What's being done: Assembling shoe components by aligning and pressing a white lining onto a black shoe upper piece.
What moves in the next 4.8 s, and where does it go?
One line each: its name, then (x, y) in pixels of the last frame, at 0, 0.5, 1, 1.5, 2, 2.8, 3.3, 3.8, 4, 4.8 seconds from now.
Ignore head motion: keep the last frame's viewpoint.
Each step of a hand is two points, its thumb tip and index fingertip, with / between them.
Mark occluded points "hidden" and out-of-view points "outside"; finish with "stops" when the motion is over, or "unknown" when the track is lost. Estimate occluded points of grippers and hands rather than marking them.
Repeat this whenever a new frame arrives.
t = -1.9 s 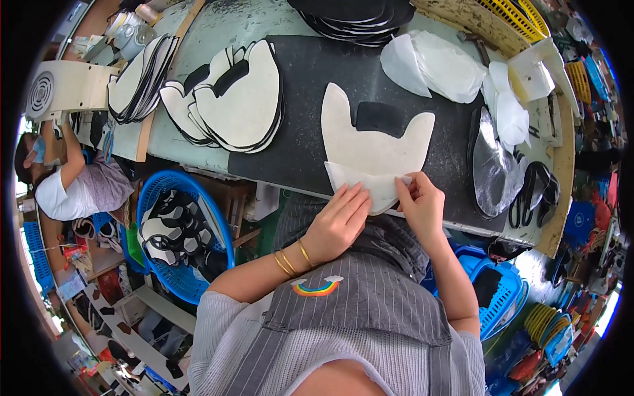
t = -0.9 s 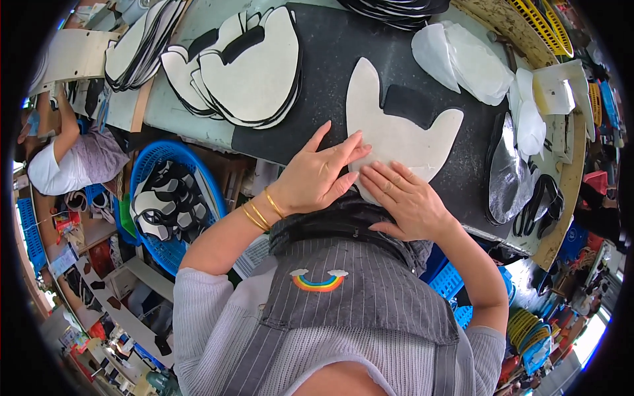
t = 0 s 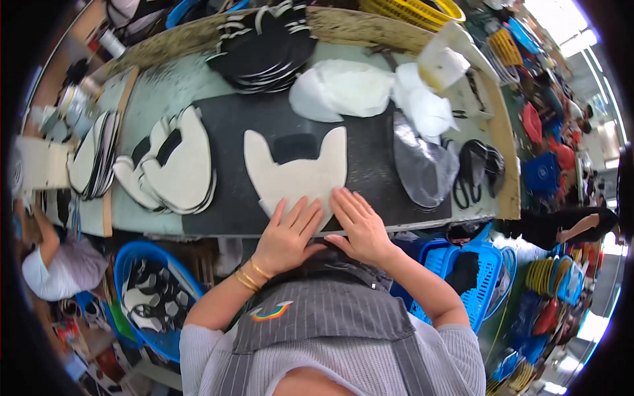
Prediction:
white half-moon toe lining: hidden (442, 110) (484, 97) (311, 206) (307, 213) (312, 221) stops
black U-shaped shoe piece: (425, 168) (425, 168) (425, 168) (425, 168) (425, 168) (413, 157) (383, 161) (355, 152) (333, 171) (363, 161)
left hand: (323, 245)/(322, 214) (339, 217)/(332, 191) (426, 142)/(412, 129) (286, 195)/(283, 186) (285, 204)/(281, 193) (402, 223)/(391, 207) (332, 171)/(340, 172) (318, 176)/(325, 172) (325, 179)/(332, 174) (344, 177)/(355, 183)
right hand: (329, 238)/(335, 199) (423, 125)/(427, 122) (499, 116)/(496, 113) (346, 190)/(344, 185) (340, 202)/(337, 196) (406, 184)/(409, 179) (350, 191)/(350, 167) (340, 202)/(342, 183) (365, 172)/(374, 166) (336, 203)/(345, 202)

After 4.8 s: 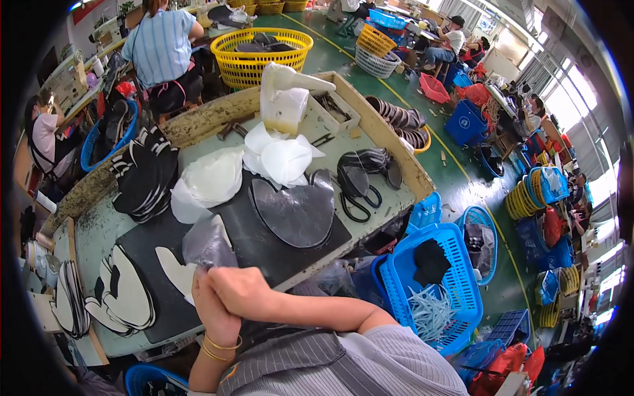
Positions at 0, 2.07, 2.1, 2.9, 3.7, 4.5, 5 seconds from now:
black U-shaped shoe piece: (209, 246) (194, 275) (193, 275) (194, 273) (186, 279) (179, 279) (174, 278)
left hand: (200, 265)/(213, 264) (185, 278)/(174, 267) (185, 277)/(174, 267) (233, 303)/(224, 284) (213, 314)/(210, 300) (217, 317)/(217, 306) (183, 273)/(163, 265)
right hand: (212, 284)/(215, 280) (231, 251)/(240, 248) (232, 251)/(238, 246) (234, 241)/(231, 233) (249, 293)/(225, 286) (238, 316)/(209, 291) (244, 330)/(216, 311)

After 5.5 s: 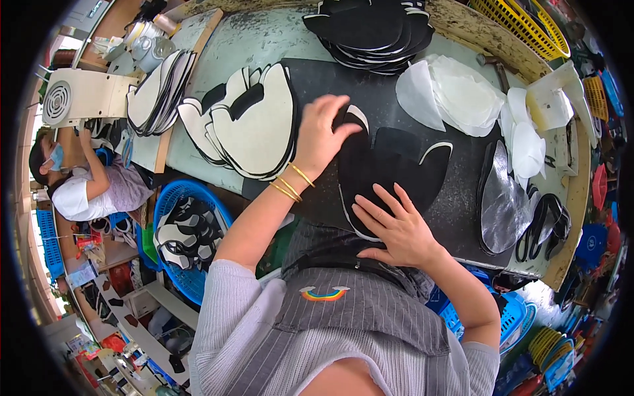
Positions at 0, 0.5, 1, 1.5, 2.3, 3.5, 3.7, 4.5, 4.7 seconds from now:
black U-shaped shoe piece: (388, 180) (357, 190) (357, 190) (357, 190) hidden hidden hidden hidden hidden
white shoe upper with black tab: (257, 132) (257, 132) (258, 138) (175, 76) (375, 193) stops
translucent adhesive toe piece: (418, 96) (418, 96) (418, 96) (418, 96) (398, 164) (443, 195) (439, 194) (451, 192) (438, 191)
clear backing film: hidden hidden hidden hidden hidden hidden hidden (469, 195) (477, 216)
left hand: (355, 125)/(346, 99) (362, 166)/(362, 135) (285, 175)/(274, 157) (189, 123)/(186, 118) (403, 157)/(396, 131) (432, 192)/(439, 176) (421, 188)/(430, 178) (442, 204)/(455, 182) (447, 220)/(442, 212)
right hand: (361, 257)/(359, 207) (381, 179)/(396, 128) (346, 181)/(349, 153) (295, 163)/(289, 144) (427, 199)/(424, 187) (445, 193)/(457, 194) (464, 196)/(472, 197) (464, 200)/(476, 197) (478, 218)/(483, 213)

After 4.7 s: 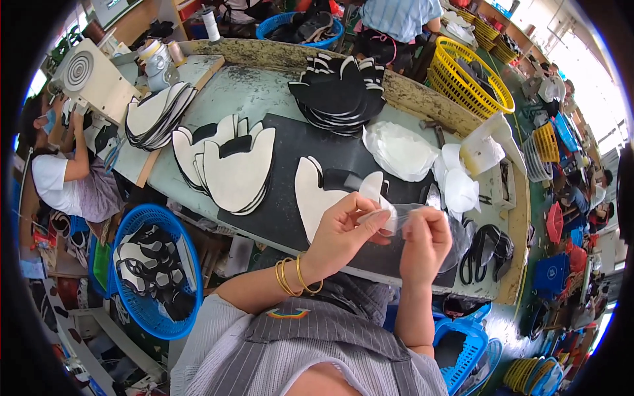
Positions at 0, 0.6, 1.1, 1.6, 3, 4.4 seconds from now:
translucent adhesive toe piece: (378, 203) (303, 249) (350, 260) (336, 238) (344, 236) hidden
clear backing film: (409, 218) (403, 296) hidden hidden hidden hidden
left hand: (385, 216)/(382, 214) (307, 236)/(295, 239) (333, 250)/(333, 245) (312, 226)/(307, 219) (330, 230)/(339, 211) (469, 179)/(463, 178)
right hand: (410, 219)/(413, 215) (411, 289)/(421, 282) (366, 241)/(361, 240) (350, 236)/(353, 233) (301, 291)/(313, 289) (484, 188)/(482, 187)

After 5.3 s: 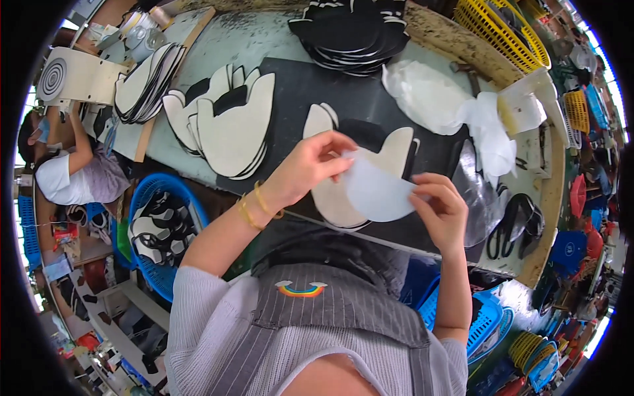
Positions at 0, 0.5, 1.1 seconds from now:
white half-moon toe lining: (377, 191) (341, 204) (329, 203)
left hand: (355, 163)/(359, 154) (320, 192)/(320, 180) (402, 249)/(404, 232)
right hand: (413, 199)/(416, 190) (374, 205)/(372, 191) (462, 229)/(464, 226)

